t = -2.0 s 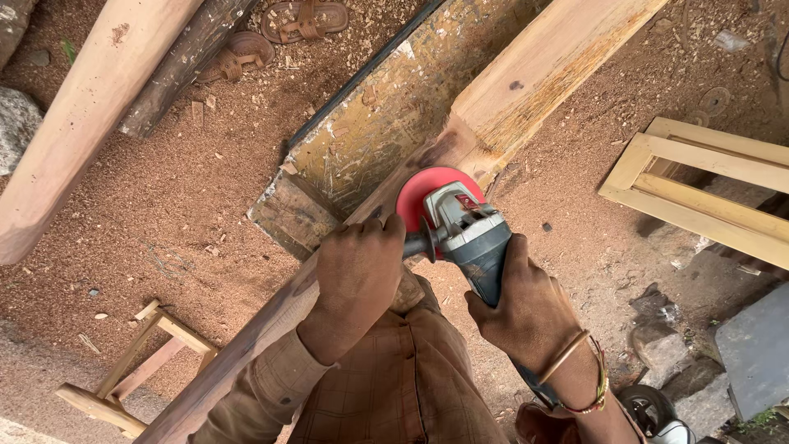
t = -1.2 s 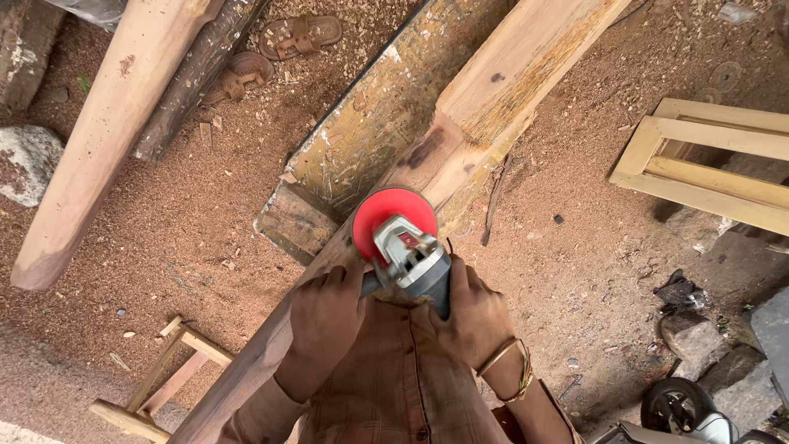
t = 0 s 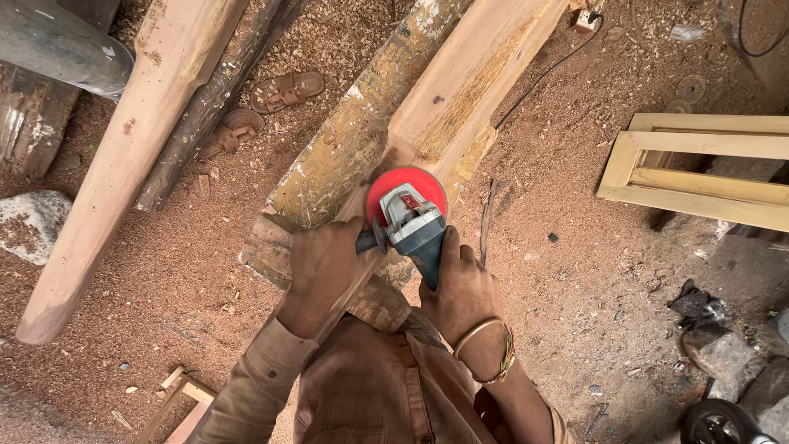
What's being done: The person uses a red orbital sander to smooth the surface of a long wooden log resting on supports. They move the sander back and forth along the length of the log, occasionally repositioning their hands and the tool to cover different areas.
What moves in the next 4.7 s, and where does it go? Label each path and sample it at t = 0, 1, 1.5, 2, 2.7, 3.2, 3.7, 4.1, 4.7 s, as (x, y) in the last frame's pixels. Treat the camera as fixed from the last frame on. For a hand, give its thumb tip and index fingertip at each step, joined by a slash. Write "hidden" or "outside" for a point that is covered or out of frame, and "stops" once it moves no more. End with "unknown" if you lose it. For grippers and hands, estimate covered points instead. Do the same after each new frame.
sander with red disc: (412, 223) (426, 226) (419, 228) (360, 294) (444, 235) (421, 206) (328, 291) (222, 429) (402, 283)
left hand: (394, 249)/(365, 230) (385, 234)/(368, 220) (373, 260)/(359, 249) (326, 323)/(316, 314) (383, 270)/(389, 237) (372, 247)/(375, 229) (291, 341)/(288, 328) outside (364, 299)/(359, 285)
right hand: (433, 283)/(459, 225) (422, 285)/(467, 228) (423, 290)/(463, 234) (398, 346)/(400, 276) (434, 264)/(454, 233) (413, 240)/(428, 200) (341, 322)/(342, 272) (261, 427)/(239, 405) (397, 314)/(413, 279)

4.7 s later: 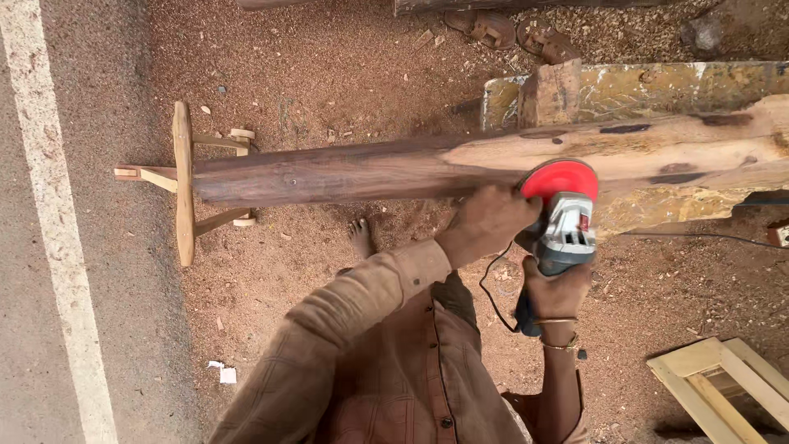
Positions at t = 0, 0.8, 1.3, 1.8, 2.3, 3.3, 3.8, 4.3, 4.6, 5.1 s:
sander with red disc: (565, 234) (240, 221) (589, 199) (708, 241) (676, 204) (498, 192) (237, 213) (504, 236) (410, 207) (247, 196)
left hand: (514, 219)/(523, 205) (243, 235)/(232, 229) (494, 199)/(489, 173) (327, 210)/(334, 179) (311, 190)/(311, 166) (350, 205)/(318, 182) (223, 242)/(217, 243) (433, 218)/(434, 204) (336, 213)/(329, 200) (216, 232)/(212, 228)
right hand: (528, 255)/(569, 241) (292, 249)/(280, 217) (556, 224)/(602, 202) (658, 257)/(691, 257) (631, 227)/(667, 218) (478, 223)/(518, 196) (273, 236)/(262, 206) (466, 259)/(494, 247) (391, 241)/(431, 214) (272, 236)/(277, 198)

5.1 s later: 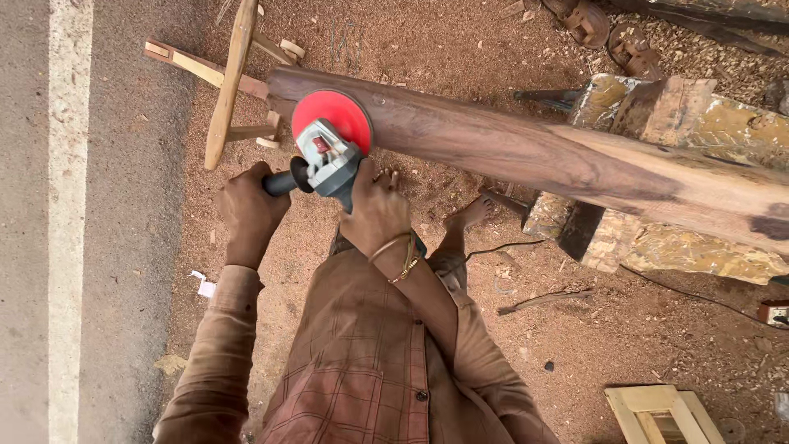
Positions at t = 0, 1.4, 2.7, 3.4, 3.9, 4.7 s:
sander with red disc: (329, 160) (619, 223) (746, 236) outside outside outside
left hand: (279, 189)/(275, 184) (572, 230)/(569, 216) (714, 209)/(736, 194) outside outside outside
right hand: (349, 210)/(370, 172) (610, 252)/(649, 242) (699, 240)/(713, 244) outside outside (785, 245)/outside

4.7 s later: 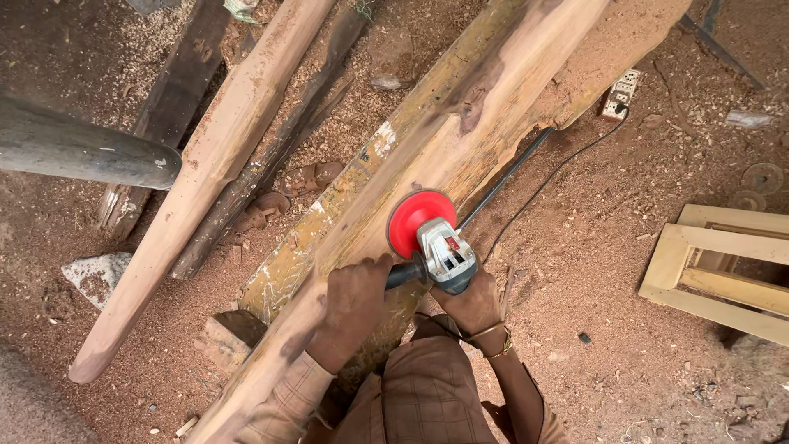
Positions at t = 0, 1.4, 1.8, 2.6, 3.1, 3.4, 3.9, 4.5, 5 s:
sander with red disc: (444, 253) (460, 258) (482, 272) (601, 146) (522, 184) (490, 277) (475, 288) (613, 85) (499, 202)
left hand: (404, 289)/(381, 268) (404, 297)/(401, 287) (426, 316)/(426, 294) (556, 146)/(555, 145) (459, 220)/(461, 206) (437, 324)/(427, 301) (421, 330)/(413, 310) (541, 122)/(535, 102) (443, 253)/(443, 228)
right hand: (426, 282)/(453, 248) (455, 294)/(483, 260) (475, 302)/(511, 259) (573, 192)/(582, 181) (515, 222)/(538, 182) (474, 307)/(502, 274) (468, 323)/(492, 279) (622, 130)/(657, 71) (524, 241)/(539, 185)

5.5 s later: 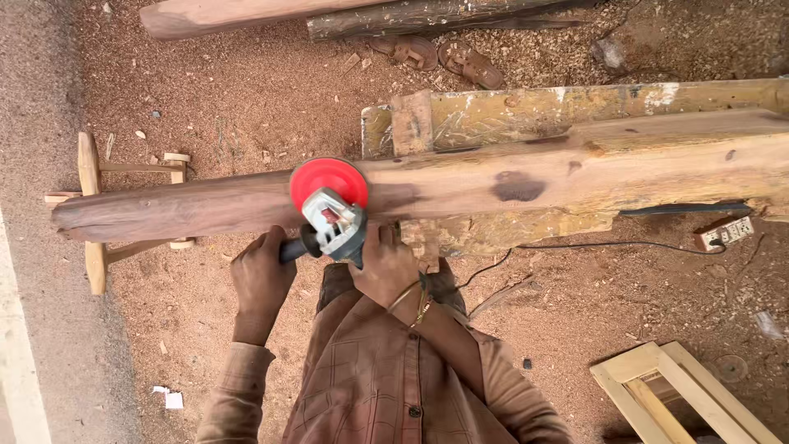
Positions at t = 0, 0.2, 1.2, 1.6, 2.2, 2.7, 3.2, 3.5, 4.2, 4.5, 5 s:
sander with red disc: (334, 224) (265, 230) (604, 209) (533, 237) (558, 251) (508, 249) (506, 237) (501, 239) (496, 226) (607, 188) (334, 222)
long wooden log with dark knots: (579, 170) (579, 170) (546, 178) (602, 175) (594, 173) (585, 169) stops
left hand: (285, 244)/(283, 240) (237, 262)/(231, 257) (148, 274)/(168, 231) (180, 262)/(205, 227) (164, 257)/(197, 244) (390, 260)/(398, 198) (448, 220)/(457, 216) (450, 229)/(459, 223) (446, 233)/(448, 216) (566, 198)/(546, 166) (303, 246)/(287, 233)
right hand: (351, 257)/(369, 223) (300, 261)/(306, 226) (567, 219)/(607, 214) (494, 257)/(538, 250) (520, 271)/(566, 269) (476, 272)/(519, 265) (470, 255)/(523, 249) (463, 261)/(513, 249) (487, 274)/(532, 246) (574, 231)/(634, 217) (371, 278)/(387, 238)

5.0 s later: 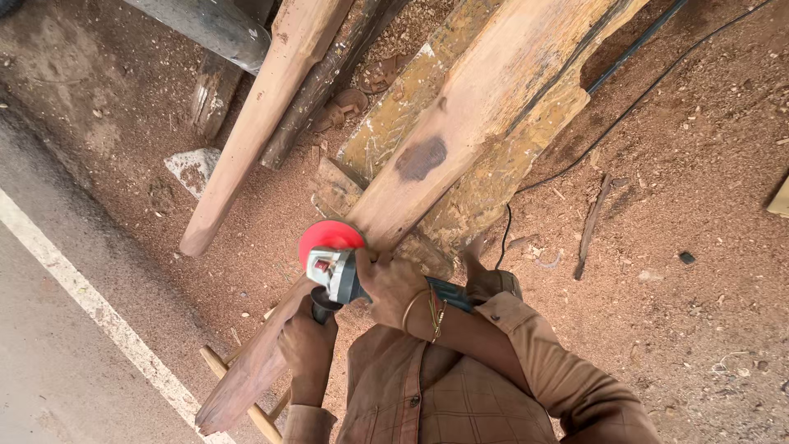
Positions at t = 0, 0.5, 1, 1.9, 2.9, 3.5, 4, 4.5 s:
sander with red disc: (337, 271) (466, 157) (478, 108) (492, 189) (506, 192) (501, 205) (491, 196) (480, 196)
left hand: (334, 304)/(318, 301) (420, 197)/(410, 172) (448, 149)/(420, 134) (438, 196)/(448, 190) (478, 202)/(486, 197) (491, 217)/(495, 218) (475, 217)/(483, 211) (427, 221)/(447, 192)
right hand: (388, 294)/(376, 256) (471, 208)/(514, 171) (486, 162)/(528, 112) (462, 221)/(494, 189) (471, 226)/(493, 193) (465, 237)/(479, 206) (454, 231)/(470, 206) (455, 224)/(495, 186)

